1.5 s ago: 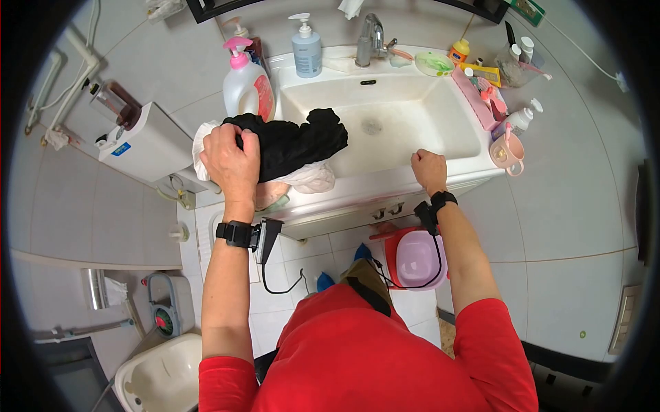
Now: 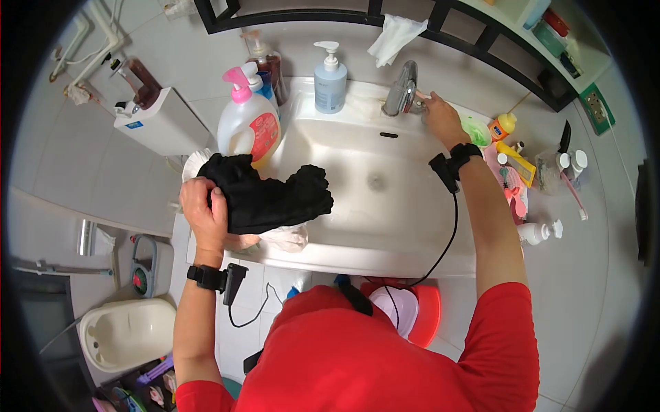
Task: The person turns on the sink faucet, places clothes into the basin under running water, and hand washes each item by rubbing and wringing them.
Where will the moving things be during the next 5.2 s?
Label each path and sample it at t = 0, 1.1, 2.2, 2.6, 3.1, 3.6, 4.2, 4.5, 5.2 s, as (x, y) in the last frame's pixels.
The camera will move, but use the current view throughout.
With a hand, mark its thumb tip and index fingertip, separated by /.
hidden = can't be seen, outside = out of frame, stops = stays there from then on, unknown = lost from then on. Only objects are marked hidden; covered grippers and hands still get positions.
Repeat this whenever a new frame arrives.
black garment: (266, 196) (269, 195) (266, 195) (267, 196) (330, 166) (405, 175) (398, 175) (388, 175) (413, 182)
white garment: (283, 238) (283, 238) (283, 238) (283, 238) (283, 238) (283, 238) (251, 200) (287, 177) (375, 219)
peach garment: (241, 241) (241, 241) (241, 241) (241, 241) (241, 241) (241, 241) (241, 241) (244, 231) (254, 204)
left hand: (217, 191)/(213, 190) (223, 185)/(219, 184) (222, 184)/(219, 185) (230, 184)/(222, 184) (334, 151)/(323, 153) (308, 190)/(305, 166) (237, 212)/(242, 188) (279, 190)/(286, 166) (247, 236)/(248, 189)
right hand: (428, 111)/(427, 104) (394, 121)/(389, 120) (401, 130)/(388, 137) (408, 124)/(400, 123) (334, 205)/(338, 164) (440, 167)/(440, 157) (396, 166)/(397, 155) (401, 118)/(389, 119) (426, 181)/(424, 174)

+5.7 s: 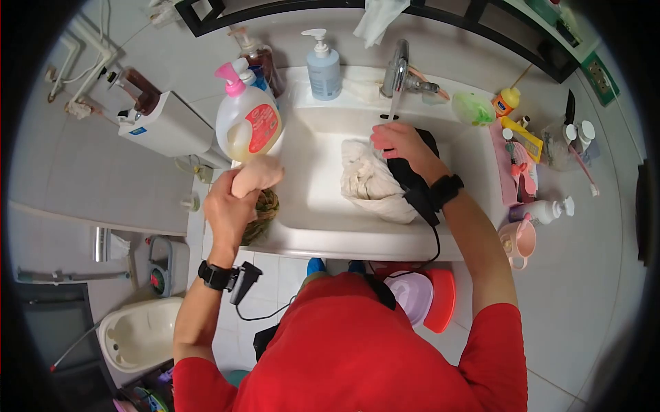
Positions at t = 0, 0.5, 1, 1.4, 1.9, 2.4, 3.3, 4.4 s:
peach garment: (256, 175) (377, 159) stops
green camouflage garment: (262, 211) (258, 198) (320, 144) (389, 140) (386, 132) stops
mint green garment: (269, 229) (282, 220) (294, 212) (328, 173) (328, 173) (341, 183) (378, 146) (367, 155)
left hand: (254, 190)/(245, 169) (272, 215)/(255, 179) (320, 147)/(308, 141) (382, 175)/(377, 146) (378, 165)/(376, 137) (336, 174)/(336, 166) (374, 175)/(374, 149) (368, 181)/(368, 169)
right hand: (382, 123)/(375, 128) (425, 157)/(429, 150) (385, 113)/(380, 111) (394, 166)/(395, 139) (390, 166)/(390, 137) (401, 161)/(399, 152) (389, 166)/(396, 142) (390, 163)/(392, 152)

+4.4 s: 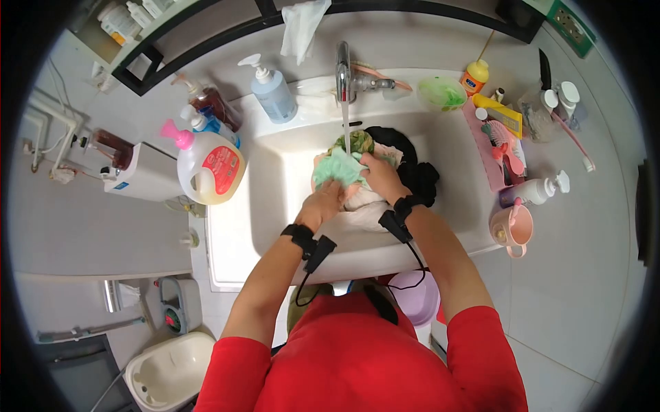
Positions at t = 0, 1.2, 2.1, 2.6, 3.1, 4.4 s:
mint green garment: (338, 168) (353, 161) (354, 167) (351, 168) (353, 149) (349, 143)
left hand: (342, 196)/(340, 183) (344, 136)/(352, 139) (367, 188)/(358, 167) (342, 160)/(338, 156) (299, 132)/(299, 139) (343, 146)/(339, 130)
right hand: (361, 173)/(361, 161) (361, 142)/(354, 142) (341, 148)/(345, 148) (368, 145)/(367, 140) (412, 124)/(405, 125) (342, 154)/(349, 127)

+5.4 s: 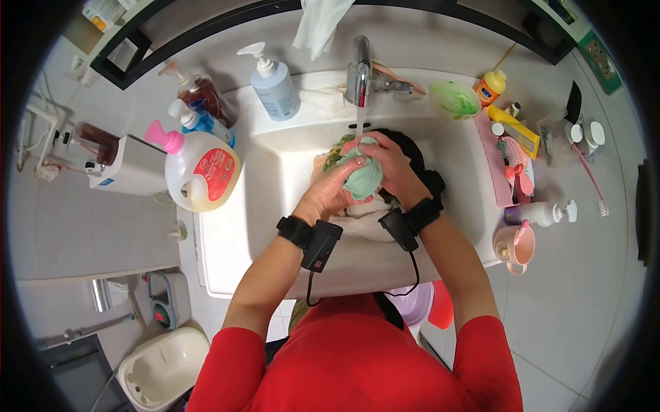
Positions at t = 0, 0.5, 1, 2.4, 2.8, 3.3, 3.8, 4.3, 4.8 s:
mint green garment: (362, 171) (358, 166) (356, 159) hidden (353, 175) (370, 191) (359, 196) (348, 200) (337, 205)
left hand: (359, 155)/(366, 152) (343, 145)/(347, 145) (343, 141)/(341, 142) (373, 213)/(376, 208) (350, 151)/(357, 152) (365, 175)/(374, 162) (371, 262)/(370, 259) (369, 269)/(366, 265) (336, 203)/(342, 199)
right hand: (362, 146)/(356, 142) (363, 150)/(365, 143) (357, 154)/(361, 150) (358, 157)/(348, 158) (364, 154)/(360, 146) (366, 155)/(358, 145) (342, 190)/(330, 192) (337, 202)/(330, 207) (361, 160)/(353, 154)

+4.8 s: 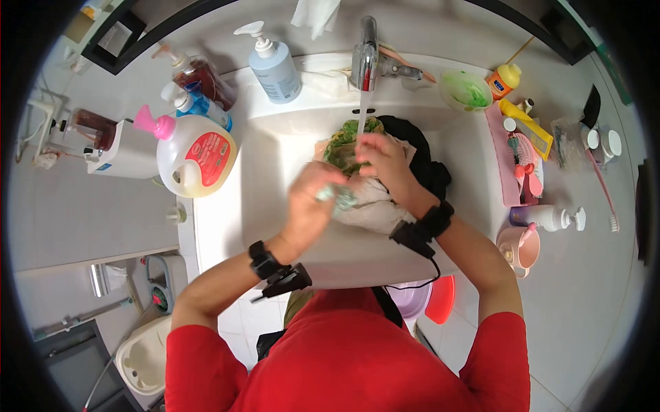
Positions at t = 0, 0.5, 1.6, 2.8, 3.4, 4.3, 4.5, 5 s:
green camouflage garment: (349, 145) (344, 152) (288, 181) (364, 137) (347, 171) (339, 178) (352, 171) (362, 181)
mint green garment: (336, 195) (220, 242) (216, 232) (212, 240) stops
left hand: (335, 193)/(341, 190) (211, 242)/(208, 237) (223, 246)/(206, 225) (325, 161)/(309, 140) (315, 157)/(313, 159) (310, 146)/(340, 154) (316, 156)/(336, 151) (374, 195)/(359, 155)
right hand: (364, 148)/(356, 141) (365, 162)/(360, 147) (309, 187)/(303, 172) (425, 113)/(430, 103) (388, 174)/(386, 158) (366, 185)/(354, 155) (397, 155)/(381, 144) (364, 156)/(363, 148)

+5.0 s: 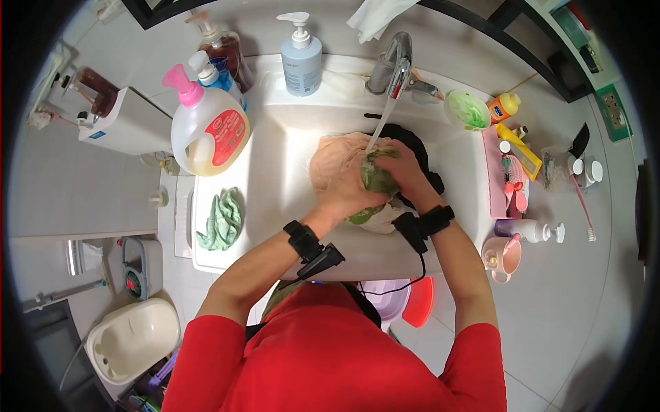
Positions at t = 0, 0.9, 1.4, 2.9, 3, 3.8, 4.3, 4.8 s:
peach garment: (338, 161) (338, 161) (338, 161) (338, 161) (338, 161) (343, 155) (348, 121) (368, 166)
green camouflage garment: (376, 179) (363, 184) (375, 177) (367, 180) (351, 197) (231, 228) (220, 229) (220, 229)
left hand: (384, 193)/(374, 155) (343, 157)/(369, 165) (361, 167)/(365, 159) (365, 227)/(382, 215) (337, 217)/(355, 199) (192, 206)/(189, 207) (329, 191)/(303, 162) (357, 184)/(348, 152)
right hand: (378, 157)/(376, 150) (369, 183)/(376, 167) (395, 162)/(383, 153) (360, 178)/(357, 178) (340, 169)/(335, 169) (341, 173)/(338, 160) (383, 125)/(376, 124) (379, 181)/(392, 147)

